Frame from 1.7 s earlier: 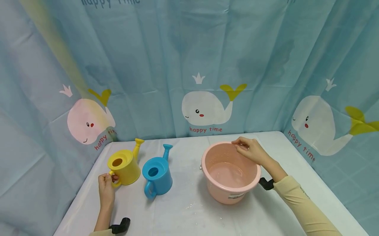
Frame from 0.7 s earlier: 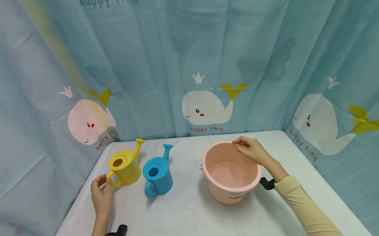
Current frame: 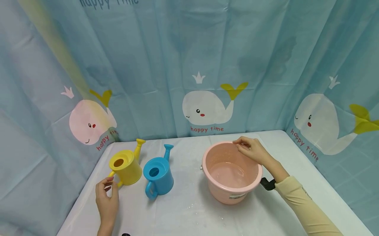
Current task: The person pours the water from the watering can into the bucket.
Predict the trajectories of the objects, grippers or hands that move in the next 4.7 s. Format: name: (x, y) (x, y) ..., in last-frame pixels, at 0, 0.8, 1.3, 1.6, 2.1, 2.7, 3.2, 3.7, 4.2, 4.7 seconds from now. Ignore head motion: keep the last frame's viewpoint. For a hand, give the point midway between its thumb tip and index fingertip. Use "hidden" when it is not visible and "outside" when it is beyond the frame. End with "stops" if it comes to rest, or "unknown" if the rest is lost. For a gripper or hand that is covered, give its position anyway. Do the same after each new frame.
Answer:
left hand: (107, 182) (133, 184) (142, 186) (147, 186) (147, 185) (143, 183) (142, 183) (137, 181) (135, 179) (139, 177)

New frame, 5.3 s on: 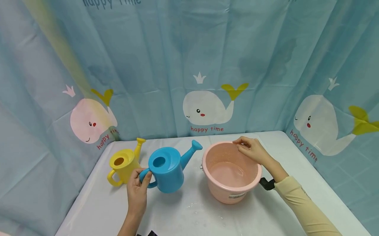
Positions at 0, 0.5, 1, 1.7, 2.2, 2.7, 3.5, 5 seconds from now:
blue watering can: (166, 169) (174, 171) (180, 170) (185, 166) (188, 163) stops
left hand: (145, 172) (152, 172) (158, 170) (164, 163) (167, 159) (168, 156) stops

